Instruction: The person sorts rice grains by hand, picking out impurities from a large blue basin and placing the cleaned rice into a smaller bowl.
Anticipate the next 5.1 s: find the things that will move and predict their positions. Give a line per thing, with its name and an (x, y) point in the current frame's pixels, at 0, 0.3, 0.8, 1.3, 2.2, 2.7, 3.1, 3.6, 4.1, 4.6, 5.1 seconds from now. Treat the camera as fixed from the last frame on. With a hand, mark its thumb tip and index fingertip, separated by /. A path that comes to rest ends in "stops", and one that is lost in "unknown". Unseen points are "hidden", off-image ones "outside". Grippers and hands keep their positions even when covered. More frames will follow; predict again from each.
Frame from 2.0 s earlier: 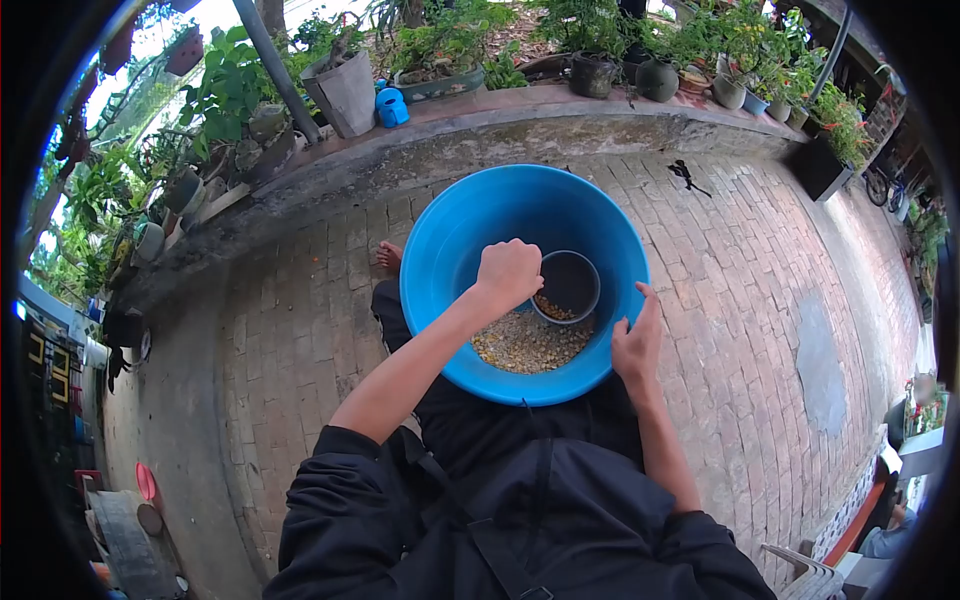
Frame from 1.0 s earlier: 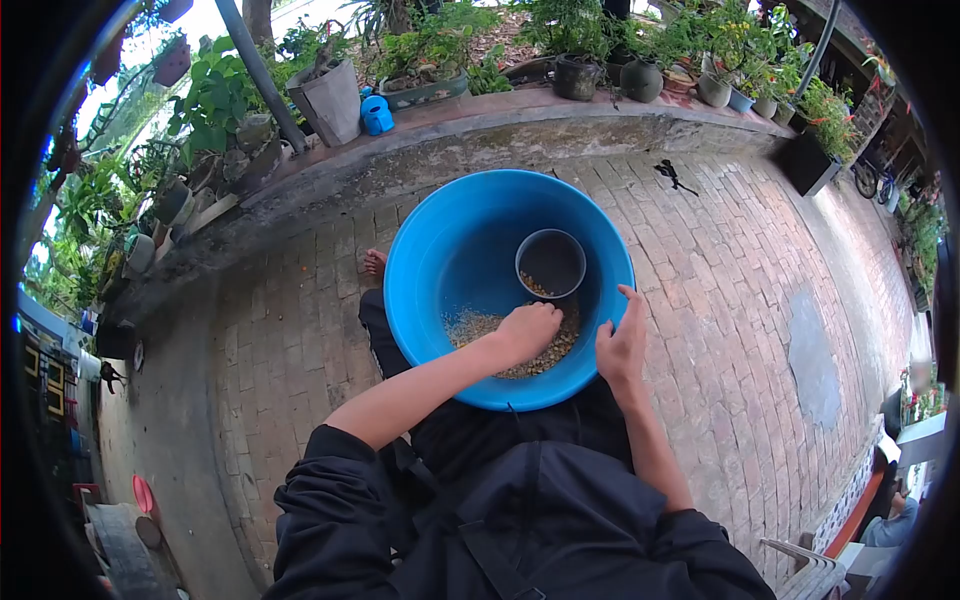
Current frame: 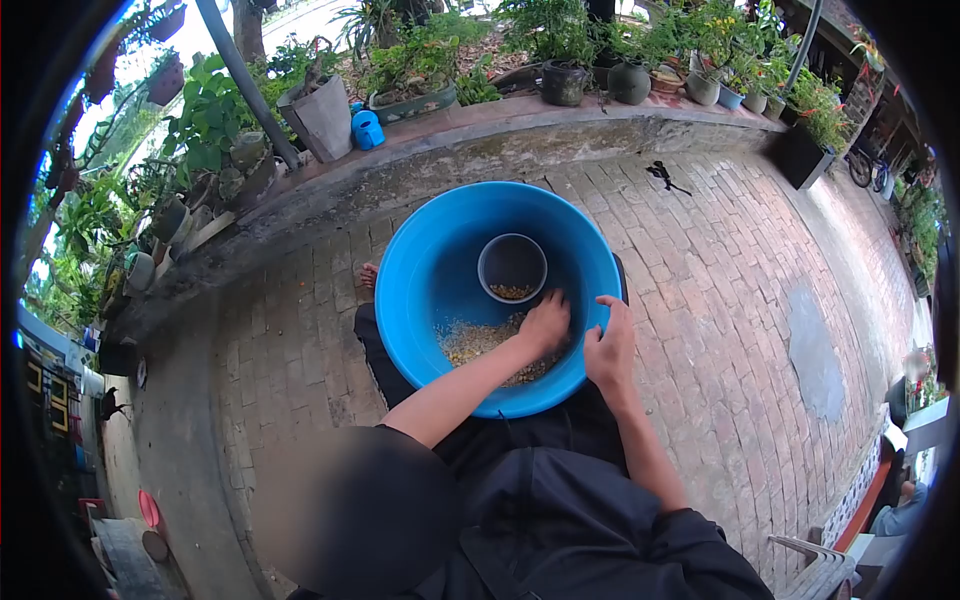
small grey bowl: (511, 268) (511, 268) (511, 268) (511, 268) (490, 272) (532, 301) stops
handful of yellowish grains: hidden hidden hidden (520, 347) (490, 352) stops
left hand: (563, 325)/(562, 301) (566, 321)/(565, 308) (566, 348)/(563, 335) (529, 320)/(529, 341) (478, 328)/(501, 327) (472, 334)/(496, 331) stops
right hand: (603, 328)/(604, 299) (602, 329)/(602, 304) (599, 331)/(597, 310) (601, 329)/(597, 310) (529, 271)/(550, 265) (566, 286)/(567, 290) (542, 291)/(543, 287) (497, 349)/(506, 342) (497, 353)/(506, 348) (500, 343)/(496, 338) (500, 350)/(492, 338)

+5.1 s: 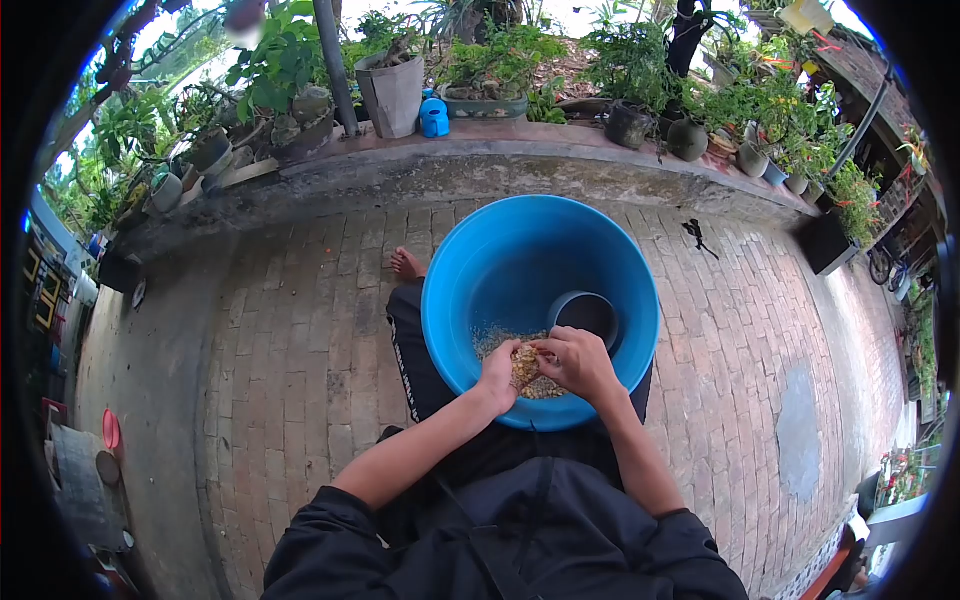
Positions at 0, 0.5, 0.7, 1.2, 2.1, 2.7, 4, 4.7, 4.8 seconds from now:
right hand: (542, 361)/(538, 348) (541, 359)/(540, 350) (541, 358)/(541, 350) (541, 356)/(542, 350) (550, 345)/(546, 346) (596, 322)/(602, 325) (540, 365)/(541, 352) (557, 363)/(559, 357) (552, 366)/(557, 360)

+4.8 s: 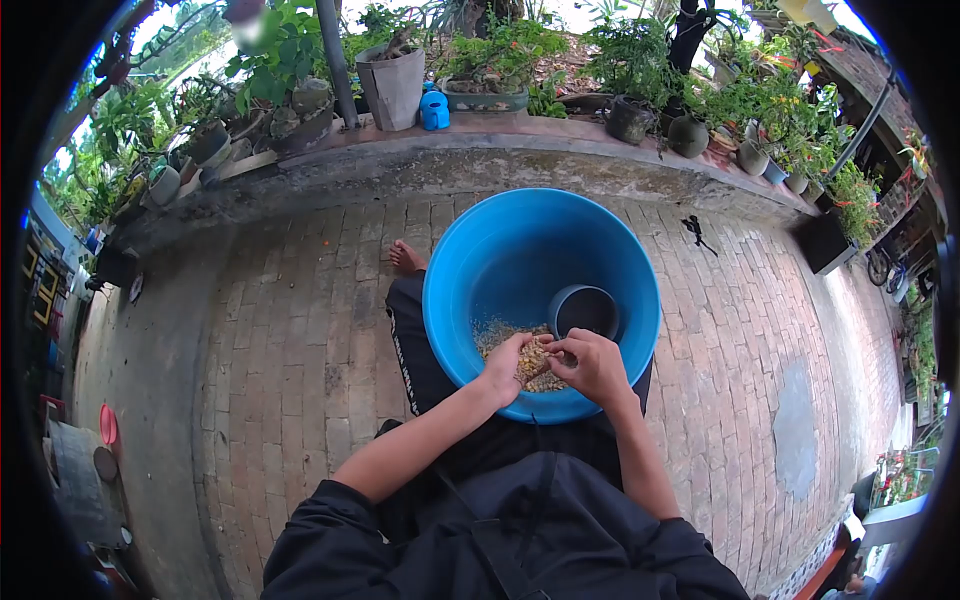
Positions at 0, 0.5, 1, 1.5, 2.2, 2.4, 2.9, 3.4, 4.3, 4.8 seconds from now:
right hand: (553, 360)/(559, 353) (552, 361)/(561, 359) (571, 344)/(574, 340) (557, 350)/(558, 344) (547, 354)/(552, 348) (578, 325)/(585, 324) (578, 328)/(584, 326) (571, 338)/(575, 334) (532, 369)/(533, 356) (539, 364)/(540, 354)

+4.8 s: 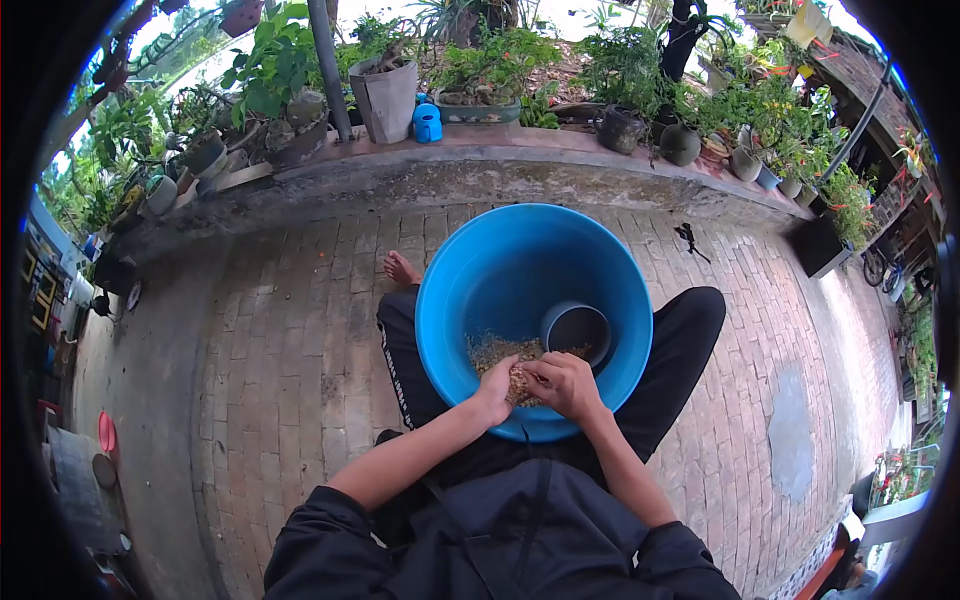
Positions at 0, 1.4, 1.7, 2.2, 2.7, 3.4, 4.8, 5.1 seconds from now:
handful of yellowish grains: (516, 381) (514, 366) (514, 369) (513, 367) stops
left hand: (515, 355)/(530, 360) (507, 342)/(534, 343) stops
right hand: (527, 378)/(528, 368) (529, 392)/(529, 377) (526, 395)/(527, 381) (524, 394)/(529, 385) (529, 388)/(537, 379) (580, 339)/(585, 346) (564, 353)/(566, 347) (588, 338)/(588, 336)

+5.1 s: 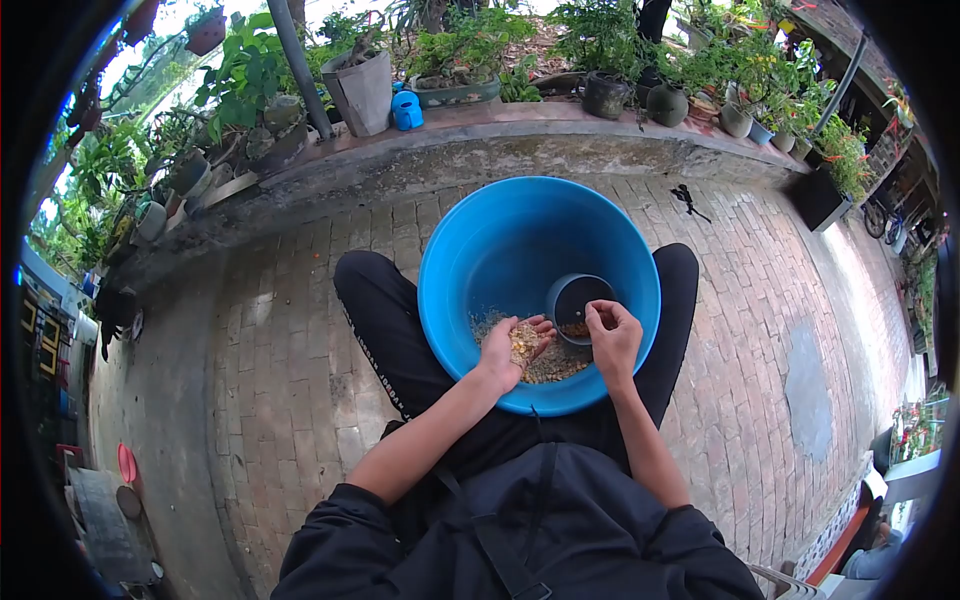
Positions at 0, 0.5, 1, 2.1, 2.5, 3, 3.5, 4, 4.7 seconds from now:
right hand: (591, 306)/(590, 305) (536, 355)/(537, 343) (530, 362)/(535, 352) (573, 317)/(580, 308) (540, 347)/(537, 332) (531, 355)/(532, 337) (533, 351)/(535, 341) (572, 312)/(578, 313) (537, 354)/(544, 352)

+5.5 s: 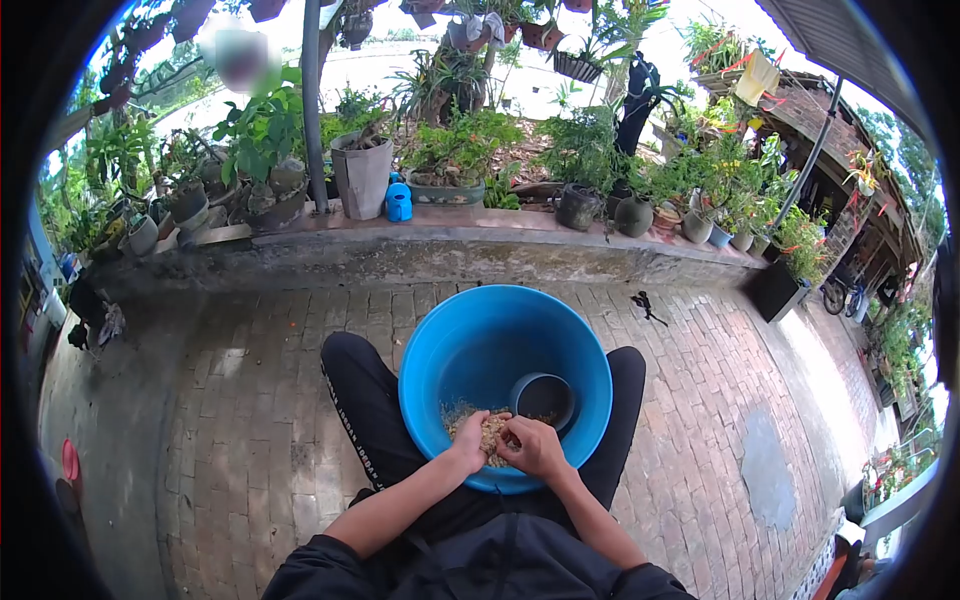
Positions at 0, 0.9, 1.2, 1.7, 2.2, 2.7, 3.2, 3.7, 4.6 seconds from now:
right hand: (500, 441)/(508, 439) (528, 408)/(535, 411) (520, 415)/(526, 411) (508, 426)/(514, 416) (503, 431)/(507, 419) (502, 431)/(507, 420) (497, 435)/(504, 428) (503, 403)/(506, 404) (499, 430)/(496, 419)

